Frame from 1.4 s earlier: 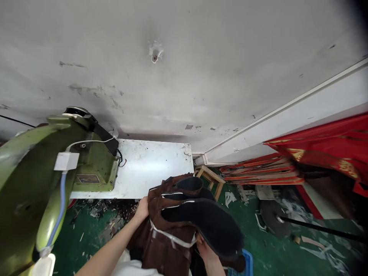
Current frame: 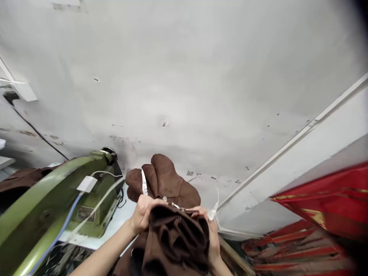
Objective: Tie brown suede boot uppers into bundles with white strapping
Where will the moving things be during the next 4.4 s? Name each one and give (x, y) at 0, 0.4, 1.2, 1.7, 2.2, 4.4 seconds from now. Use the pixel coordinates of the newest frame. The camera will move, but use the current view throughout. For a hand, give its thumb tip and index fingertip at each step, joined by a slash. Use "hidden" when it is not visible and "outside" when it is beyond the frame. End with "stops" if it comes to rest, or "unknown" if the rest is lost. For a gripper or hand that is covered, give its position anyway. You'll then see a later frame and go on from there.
bundle of brown suede boot uppers: (170, 215) (165, 245) (166, 248) (164, 249) (171, 247) (164, 272)
white tying strap: (175, 206) (164, 228) (160, 245) (157, 238) (196, 273) (167, 231)
left hand: (153, 204)/(165, 206) (151, 230)/(161, 221) outside/(161, 229) outside/(154, 234) outside/(153, 248) (171, 262)/(177, 249)

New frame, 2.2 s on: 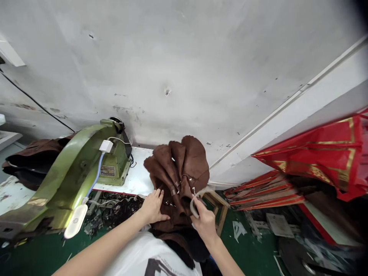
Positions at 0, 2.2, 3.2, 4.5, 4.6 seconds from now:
bundle of brown suede boot uppers: (177, 192) (169, 205) (166, 208) (160, 202) (160, 202)
white tying strap: (195, 199) (175, 180) (162, 209) (163, 201) (163, 200)
left hand: (168, 219)/(164, 193) (178, 198)/(181, 192) (154, 205)/(157, 205) (135, 197)/(133, 204) (135, 194)/(133, 203)
right hand: (196, 212)/(191, 196) (181, 177)/(171, 181) (160, 205)/(159, 207) (181, 195)/(183, 202) (181, 194)/(182, 201)

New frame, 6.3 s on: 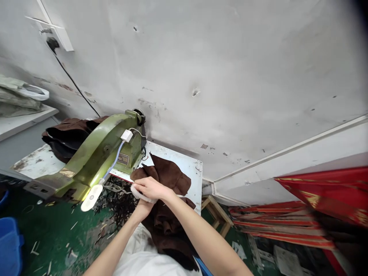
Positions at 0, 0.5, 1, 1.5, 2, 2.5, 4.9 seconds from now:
white tying strap: (140, 195) (147, 197) (149, 179) (155, 197) (161, 191) (163, 192) (157, 193)
right hand: (134, 185)/(136, 195) (160, 193)/(158, 190) (155, 195)/(152, 199) (157, 192)/(158, 195) (160, 191)/(159, 190) (161, 189)/(165, 193) (114, 203)/(109, 208)

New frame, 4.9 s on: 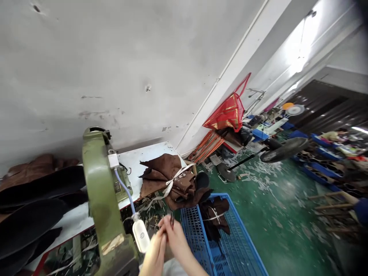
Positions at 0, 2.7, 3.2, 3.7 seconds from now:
red thread snips: (172, 220) (135, 180) stops
right hand: (163, 216)/(159, 227) (133, 201)/(130, 198) (197, 194)/(195, 188) (196, 192)/(191, 189)

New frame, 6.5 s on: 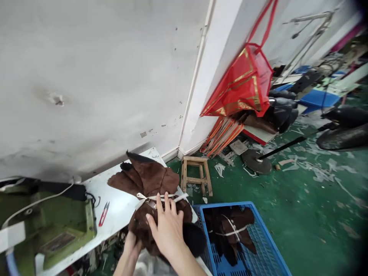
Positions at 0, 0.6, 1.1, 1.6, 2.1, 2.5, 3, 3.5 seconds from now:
bundle of brown suede boot uppers: (156, 201) (153, 206) (152, 202) (151, 206) (155, 211) stops
white tying strap: (151, 198) (151, 198) (151, 198) (156, 196) (159, 196) (158, 193) stops
left hand: (137, 215)/(144, 210) (139, 226)/(142, 214) (141, 219)/(142, 210) (139, 213)/(146, 204) (140, 216)/(149, 211) (140, 212)/(146, 210) (141, 211)/(147, 208) (143, 209)/(147, 209)
right hand: (150, 216)/(157, 194) (160, 230)/(149, 216) (150, 205)/(155, 212) (157, 234)/(148, 233) (174, 234)/(165, 225) (165, 237)/(163, 229) (169, 230)/(164, 233) (175, 239)/(169, 235)

